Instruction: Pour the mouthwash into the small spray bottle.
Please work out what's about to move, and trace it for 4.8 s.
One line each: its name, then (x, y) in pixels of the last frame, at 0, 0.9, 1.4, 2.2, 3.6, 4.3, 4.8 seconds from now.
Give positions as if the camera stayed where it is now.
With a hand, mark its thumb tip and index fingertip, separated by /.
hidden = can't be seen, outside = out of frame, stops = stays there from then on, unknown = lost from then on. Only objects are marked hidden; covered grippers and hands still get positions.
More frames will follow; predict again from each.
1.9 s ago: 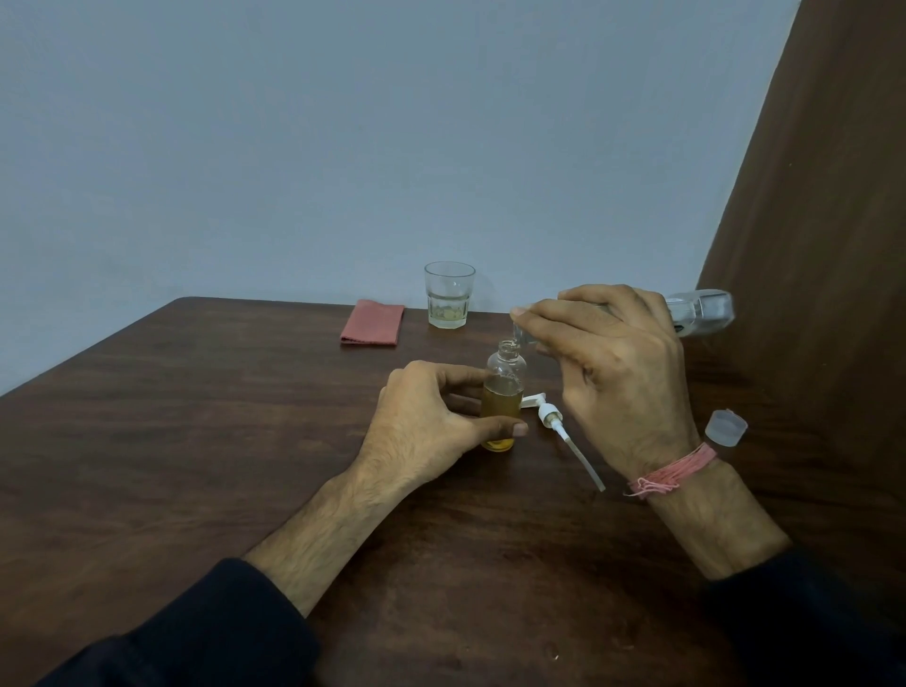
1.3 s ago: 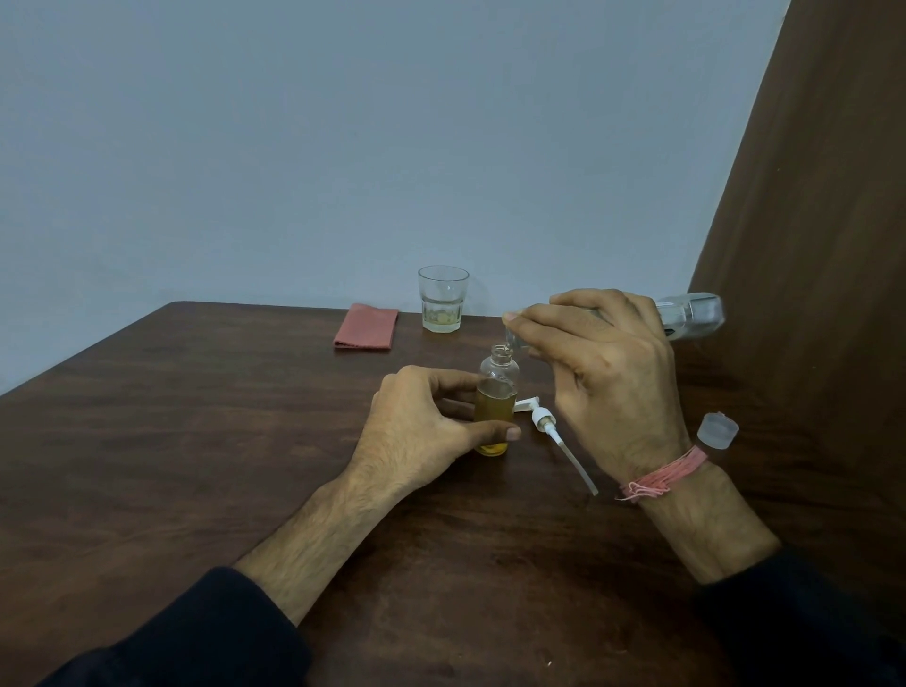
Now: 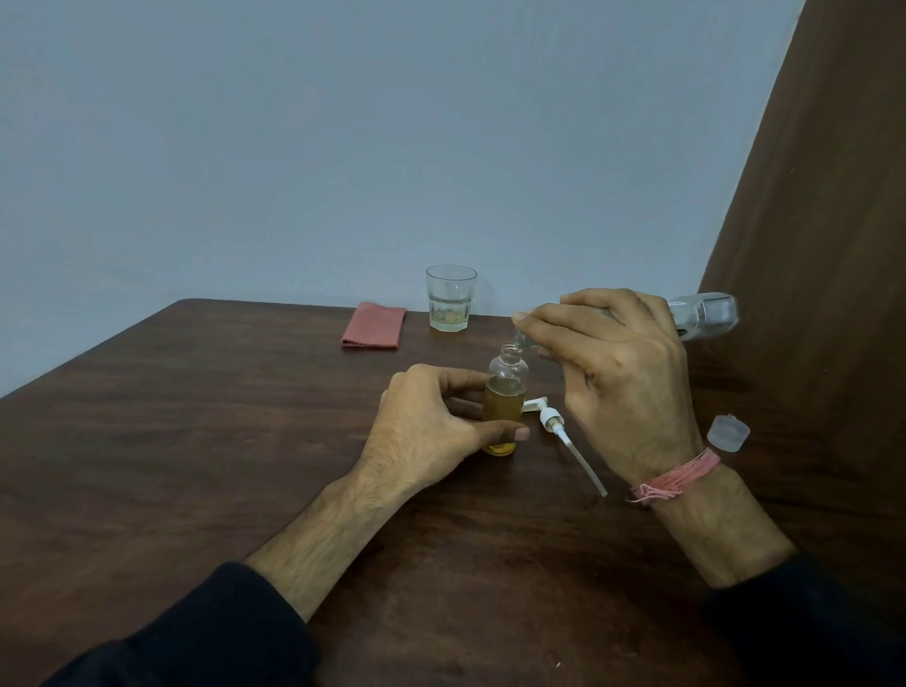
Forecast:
Listerine mouthwash bottle: (637, 323) (635, 321) (637, 318) (638, 315) (640, 299) (642, 287) (633, 276)
right hand: (570, 347)/(536, 312) (569, 348)/(534, 312) (573, 349)/(533, 312) (576, 348)/(531, 310) (588, 338)/(532, 313) (587, 335)/(530, 311) (586, 331)/(528, 310)

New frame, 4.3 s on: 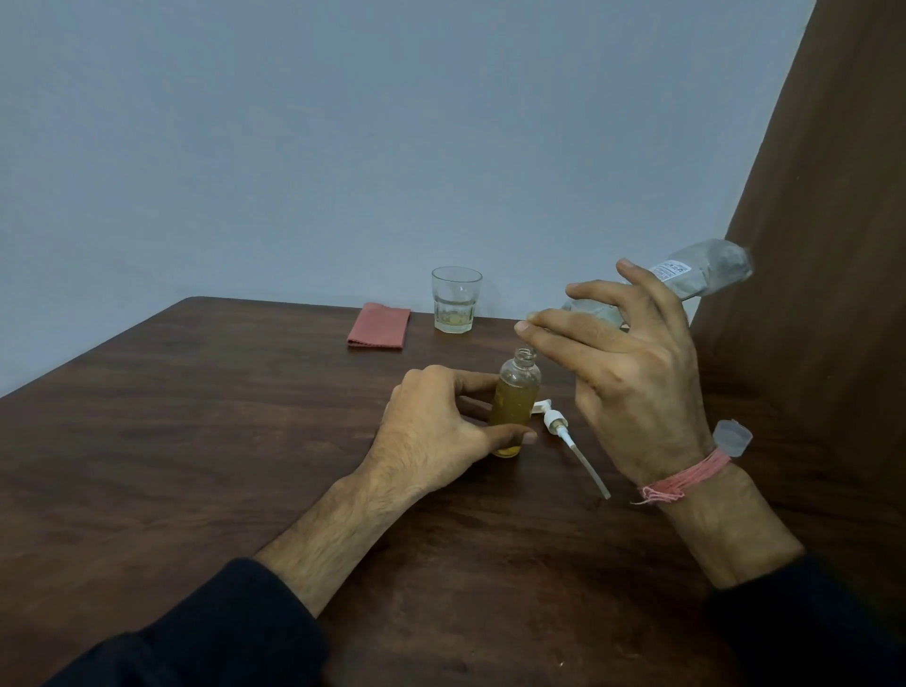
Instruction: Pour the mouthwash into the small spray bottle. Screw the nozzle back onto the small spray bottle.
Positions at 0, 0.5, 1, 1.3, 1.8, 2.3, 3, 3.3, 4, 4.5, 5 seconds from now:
Listerine mouthwash bottle: (648, 292) (638, 280) (627, 272) (621, 267) (622, 270) (625, 300) (623, 359) (647, 367) (657, 370) (668, 374) (658, 375)
small clear spray bottle: (514, 405) (514, 404) (516, 407) (515, 408) (515, 407) (515, 407) (505, 397) (498, 392) stops
left hand: (537, 432)/(511, 384) (538, 431)/(512, 387) (540, 433)/(511, 392) (540, 433)/(509, 391) (540, 432)/(509, 391) (539, 432)/(509, 391) (531, 424)/(498, 365) (522, 417)/(491, 356) (520, 416)/(492, 362) stops
right hand: (593, 338)/(537, 313) (592, 334)/(535, 312) (591, 335)/(532, 313) (589, 330)/(532, 316) (589, 331)/(533, 317) (580, 337)/(534, 312) (601, 327)/(613, 280) (644, 321)/(659, 283) (662, 328)/(670, 289) (730, 276)/(725, 261) (662, 308)/(687, 268)

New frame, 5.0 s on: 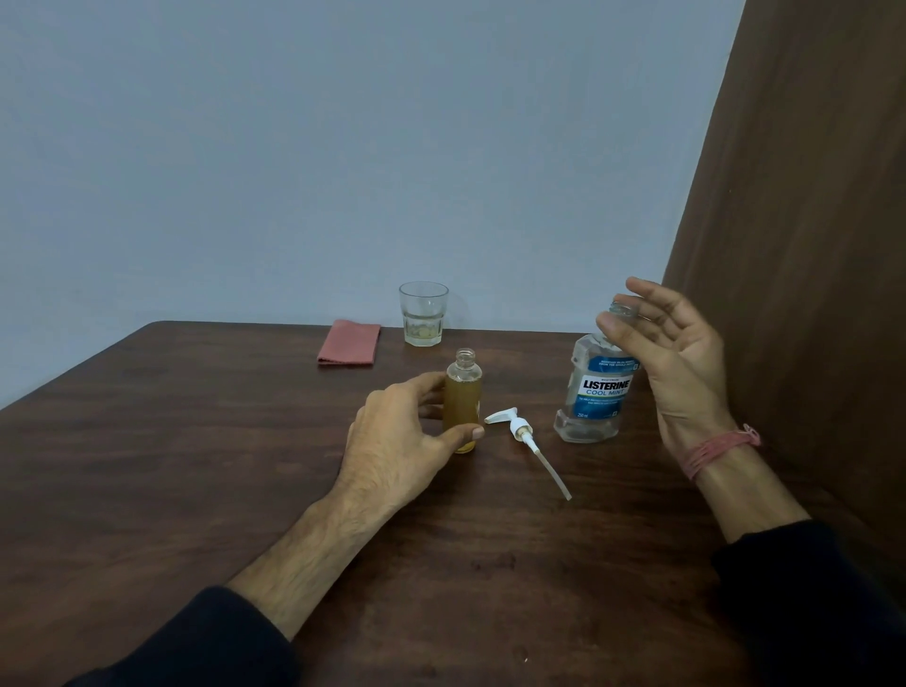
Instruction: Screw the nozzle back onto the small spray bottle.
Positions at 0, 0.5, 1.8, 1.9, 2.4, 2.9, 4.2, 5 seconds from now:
small clear spray bottle: (463, 404) (465, 404) (464, 403) (464, 403) (480, 410) stops
white pump nozzle with tube: (521, 429) (521, 429) (520, 378) (526, 343) (586, 300) (525, 337) (483, 362) (483, 361)
left hand: (483, 426)/(460, 382) (486, 424)/(462, 386) (483, 409)/(458, 371) (483, 409)/(458, 371) (497, 421)/(478, 373) (505, 425)/(485, 372) (498, 425)/(481, 391) (495, 428)/(483, 394)
right hand: (609, 319)/(632, 281) (614, 300)/(661, 263) (509, 386)/(519, 338) (511, 361)/(553, 283) (556, 311)/(612, 258) (509, 349)/(538, 292) (483, 380)/(485, 355) (489, 372)/(483, 349)

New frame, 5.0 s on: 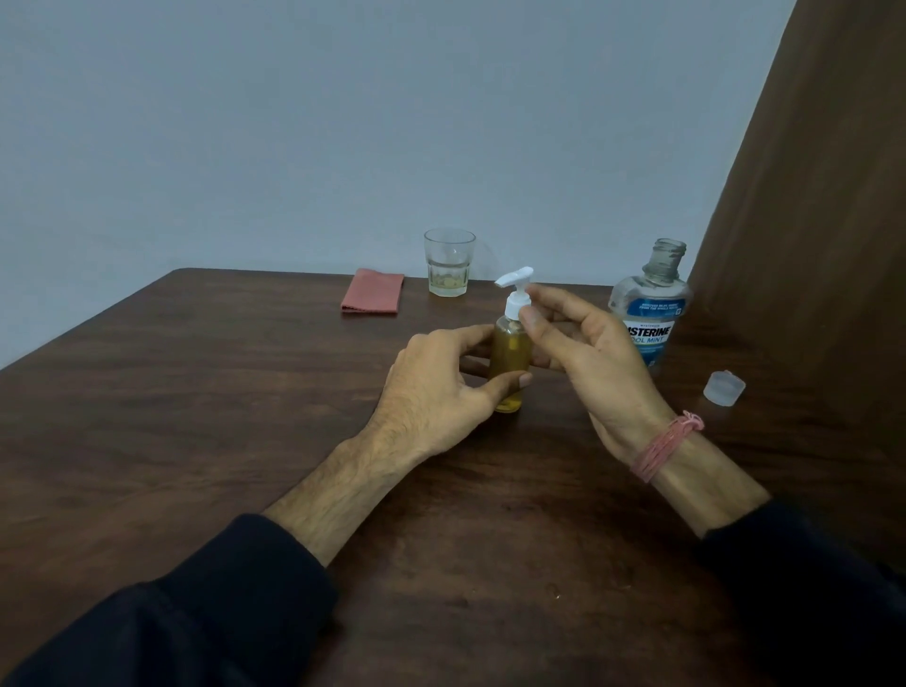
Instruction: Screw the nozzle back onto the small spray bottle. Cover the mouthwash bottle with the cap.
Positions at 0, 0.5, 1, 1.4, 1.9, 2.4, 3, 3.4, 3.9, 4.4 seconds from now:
Listerine mouthwash bottle: (646, 322) (646, 322) (646, 322) (646, 322) (646, 322) (646, 322) (645, 329) (636, 353) stops
small clear spray bottle: (511, 361) (519, 368) (521, 369) (517, 365) (499, 333) stops
white pump nozzle with tube: (517, 303) (527, 308) (529, 308) (528, 302) (502, 282) (506, 275) stops
translucent mouthwash cap: (723, 388) (723, 388) (723, 388) (723, 388) (723, 388) (741, 392) (751, 290) (710, 226) (666, 255) (661, 261)
left hand: (527, 374)/(514, 340) (532, 383)/(525, 350) (537, 385)/(521, 349) (534, 380)/(511, 340) (515, 346)/(488, 302) (543, 367)/(489, 291) (644, 342)/(618, 301) (625, 365)/(620, 331) (624, 366)/(611, 329) (625, 367)/(609, 328)
right hand: (523, 315)/(517, 291) (521, 315)/(517, 297) (519, 316)/(518, 308) (524, 308)/(538, 283) (764, 220)/(744, 244) (701, 396)/(695, 372) (738, 275)/(736, 273) (713, 234)/(692, 213) (651, 267)/(653, 242) (665, 256)/(659, 233)

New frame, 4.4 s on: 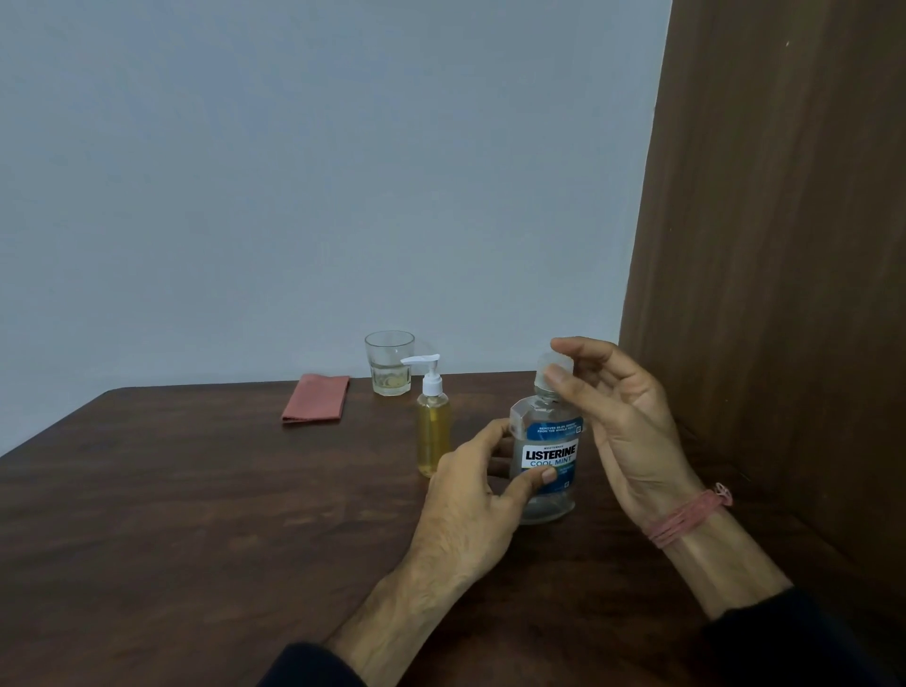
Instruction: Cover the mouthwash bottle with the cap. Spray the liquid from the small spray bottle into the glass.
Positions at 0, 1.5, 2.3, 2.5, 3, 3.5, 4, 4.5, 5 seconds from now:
Listerine mouthwash bottle: (545, 453) (572, 424) (581, 411) stops
small clear spray bottle: (433, 432) (433, 432) (433, 432) (433, 432) (477, 451) (476, 449) (475, 449) (483, 478) (488, 501)
white pump nozzle with tube: (432, 384) (432, 384) (432, 384) (432, 384) (478, 400) (477, 397) (477, 398) (483, 425) (471, 437)
translucent mouthwash cap: (553, 373) (585, 353) stops
clear drinking glass: (391, 363) (391, 363) (391, 363) (391, 363) (391, 363) (391, 363) (390, 360) (410, 433) (398, 448)
left hand: (549, 464)/(533, 426) (576, 440)/(554, 407) (481, 453)/(453, 448) (451, 451)/(402, 429) (480, 469)/(475, 429) (429, 441)/(421, 395) (427, 355)/(369, 347) (440, 461)/(416, 403) (419, 486)/(397, 410)
right hand: (561, 364)/(555, 343) (580, 369)/(598, 340) (507, 408)/(524, 384) (461, 460)/(473, 394) (473, 458)/(507, 366) (458, 446)/(481, 365) (448, 458)/(481, 369) (458, 465)/(480, 390) (451, 475)/(455, 408)

